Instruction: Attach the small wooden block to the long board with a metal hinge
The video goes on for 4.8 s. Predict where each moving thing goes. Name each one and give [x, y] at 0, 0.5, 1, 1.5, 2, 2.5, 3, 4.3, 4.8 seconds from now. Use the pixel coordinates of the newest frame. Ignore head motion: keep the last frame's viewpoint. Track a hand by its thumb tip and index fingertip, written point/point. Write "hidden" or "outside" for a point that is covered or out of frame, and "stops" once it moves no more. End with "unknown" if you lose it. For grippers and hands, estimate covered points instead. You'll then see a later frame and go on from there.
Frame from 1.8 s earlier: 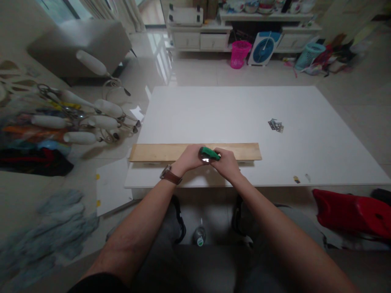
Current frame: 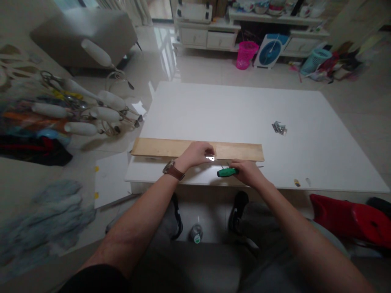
green-handled screwdriver: [229, 173] [227, 173] [259, 133] [239, 123] [232, 131] [235, 129] [230, 137] [216, 137] [218, 140]
left hand: [210, 159]/[213, 157] [211, 158]/[213, 158] [204, 154]/[208, 153] [191, 151]/[196, 147] [191, 158]/[201, 146] [199, 158]/[207, 148] [202, 160]/[204, 156] stops
right hand: [234, 171]/[230, 173] [233, 171]/[229, 171] [245, 132]/[242, 140] [229, 127]/[227, 122] [220, 135]/[230, 133] [224, 133]/[234, 132] [219, 143]/[228, 137] [209, 149]/[217, 135] [206, 150]/[216, 136]

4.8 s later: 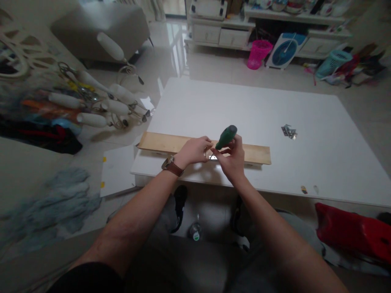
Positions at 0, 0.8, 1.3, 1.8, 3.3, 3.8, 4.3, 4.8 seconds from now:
right hand: [212, 148]/[223, 134] [212, 149]/[220, 134] [215, 150]/[217, 138] [214, 149]/[216, 139] [213, 149]/[214, 141] stops

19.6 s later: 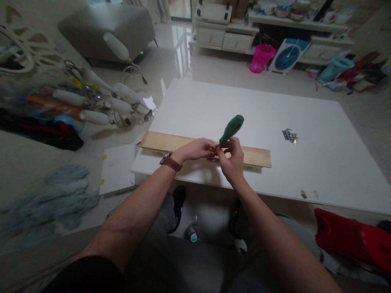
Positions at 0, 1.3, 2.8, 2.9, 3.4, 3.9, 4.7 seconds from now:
green-handled screwdriver: [230, 131] [239, 135] [213, 154] [212, 155] [208, 159] stops
right hand: [217, 147]/[221, 139] [220, 145]/[227, 132] [212, 157]/[213, 156] [212, 157]/[212, 157] [213, 159]/[210, 157] stops

